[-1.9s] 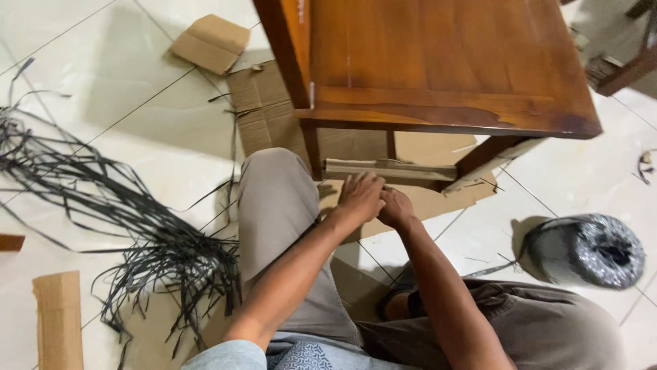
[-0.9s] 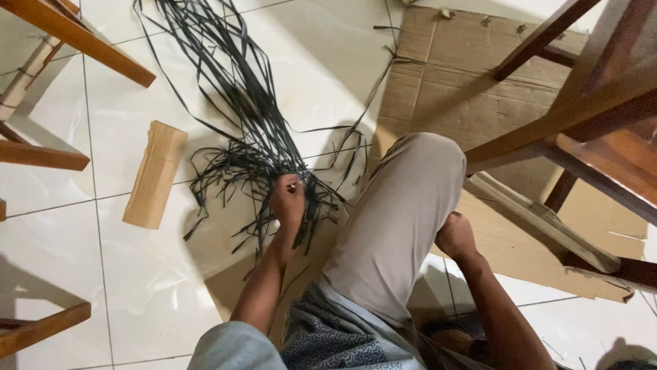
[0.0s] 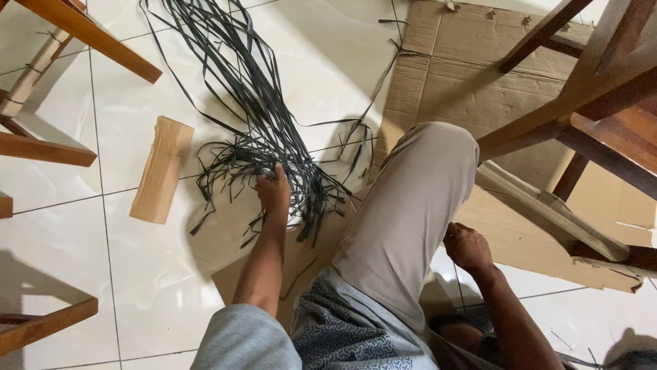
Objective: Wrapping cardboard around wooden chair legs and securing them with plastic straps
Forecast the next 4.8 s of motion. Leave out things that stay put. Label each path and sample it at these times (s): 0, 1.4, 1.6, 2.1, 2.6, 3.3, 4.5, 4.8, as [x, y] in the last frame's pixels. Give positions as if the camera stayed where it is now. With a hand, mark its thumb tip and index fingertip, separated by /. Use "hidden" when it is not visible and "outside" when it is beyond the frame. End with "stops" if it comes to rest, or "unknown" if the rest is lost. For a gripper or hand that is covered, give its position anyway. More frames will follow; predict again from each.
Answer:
bunch of short black plastic straps: [269, 173] [409, 199] [408, 201] [402, 196] stops
short black plastic strap: hidden hidden hidden hidden hidden [448, 217] [492, 236] [526, 243]
left hand: [277, 167]/[266, 176] [414, 223]/[424, 194] [403, 219]/[416, 197] [410, 225]/[422, 221] [415, 225]/[421, 221] [410, 220]/[420, 215] [446, 155]/[442, 161] [491, 202]/[471, 200]
right hand: [448, 241]/[449, 238] [462, 260]/[458, 256] [458, 259]/[456, 259] [449, 261]/[447, 255] [444, 257]/[445, 250] [441, 256]/[444, 234] [487, 245]/[486, 243] [523, 253]/[527, 250]

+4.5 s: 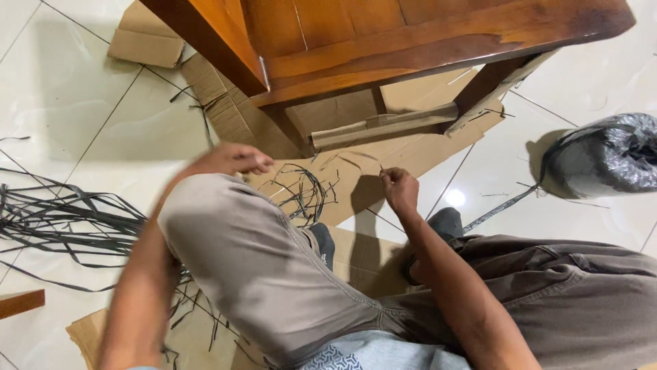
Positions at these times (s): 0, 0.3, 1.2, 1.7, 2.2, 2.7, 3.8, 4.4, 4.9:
short black plastic strap: [380, 168] [395, 156] [434, 158] [453, 166] [440, 179] [438, 140] [424, 151] [433, 143] [438, 137]
left hand: [262, 160]/[269, 163] [294, 178]/[295, 181] [423, 162]/[425, 166] [434, 153]/[439, 145] [426, 132]/[427, 119] [421, 146]/[414, 147] [405, 149]/[396, 146] [406, 140]/[406, 138] [422, 144]/[424, 142]
right hand: [382, 177]/[381, 175] [398, 165]/[402, 159] [440, 166]/[436, 162] [459, 149]/[459, 154] [440, 175]/[438, 180] [439, 138]/[435, 141] [431, 126]/[433, 131] [443, 133]/[441, 142] [445, 134]/[444, 142]

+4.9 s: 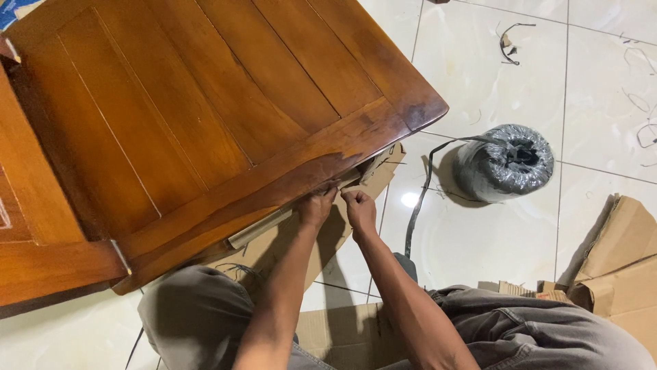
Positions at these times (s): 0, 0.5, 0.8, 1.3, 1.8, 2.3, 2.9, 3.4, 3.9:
left hand: [331, 194]/[332, 191] [323, 197]/[322, 198] [327, 200]/[320, 204] [322, 199]/[325, 190] [324, 205]/[329, 190] [326, 197]/[330, 186] [323, 192]/[326, 187] [328, 193]/[334, 190] [327, 194]/[334, 191]
right hand: [342, 192]/[344, 200] [334, 173]/[339, 183] [334, 159]/[333, 169] [354, 173]/[346, 179] [334, 198]/[335, 184] [339, 197]/[335, 199] [342, 206]/[341, 210] [340, 201]/[344, 202] [342, 199]/[342, 200]

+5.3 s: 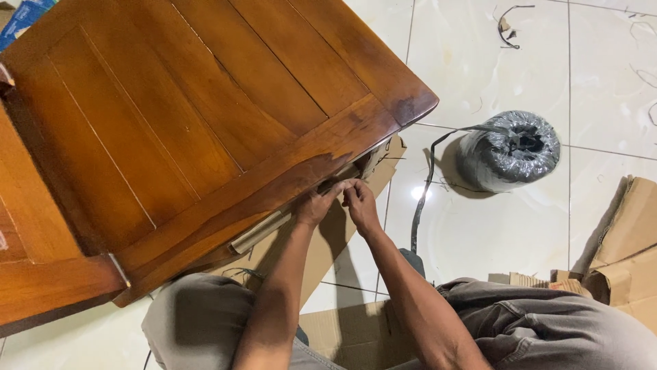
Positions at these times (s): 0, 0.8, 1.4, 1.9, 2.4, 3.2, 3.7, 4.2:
left hand: [329, 194]/[337, 187] [316, 193]/[320, 186] [317, 186]/[313, 180] [317, 189]/[315, 185] [321, 195]/[325, 187] stops

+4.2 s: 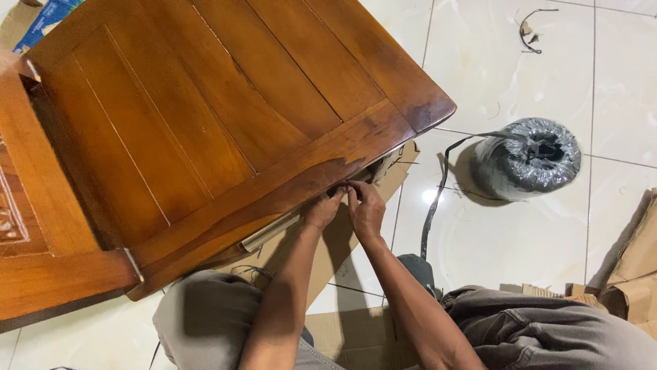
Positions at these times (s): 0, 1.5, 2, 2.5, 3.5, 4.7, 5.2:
short black plastic strap: [347, 185] [346, 185] [349, 185] [349, 183] [326, 179] stops
short black plastic strap: hidden hidden hidden hidden hidden [270, 259] [287, 240]
left hand: [333, 199]/[338, 187] [333, 198]/[338, 187] [334, 194]/[336, 183] [335, 192]/[334, 183] [307, 210]/[312, 203] [269, 255]/[267, 253] [290, 232]/[288, 229]
right hand: [351, 187]/[351, 184] [348, 188]/[348, 186] [351, 195]/[352, 194] [354, 192]/[354, 197] [361, 216]/[360, 221] [306, 249]/[309, 247] [287, 250]/[286, 253]

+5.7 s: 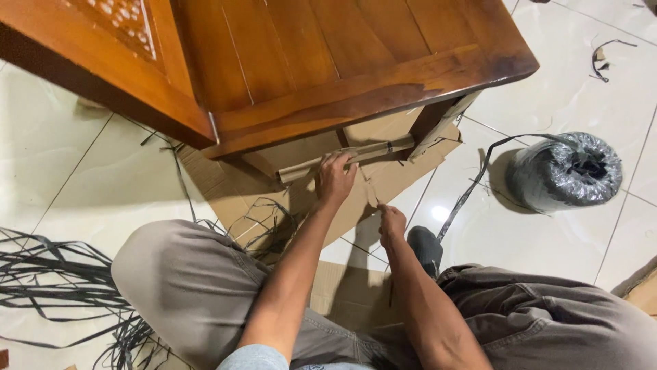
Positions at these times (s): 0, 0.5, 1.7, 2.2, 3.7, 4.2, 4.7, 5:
short black plastic strap: [375, 199] [363, 177] [365, 170] [366, 165] [365, 169] [365, 163] [367, 155] [371, 153]
left hand: [352, 167]/[352, 158] [356, 159]/[351, 165] [354, 164]/[353, 162] [362, 171]/[353, 175] [341, 162]/[356, 167] [357, 158]/[362, 155] [367, 153]/[368, 152] [372, 157]/[370, 158]
right hand: [378, 205]/[381, 209] [368, 180]/[366, 180] [368, 165]/[367, 172] [373, 142]/[371, 150] [367, 168]/[369, 168] [370, 168]/[367, 173] [372, 164]/[374, 166] [372, 159]/[371, 158]

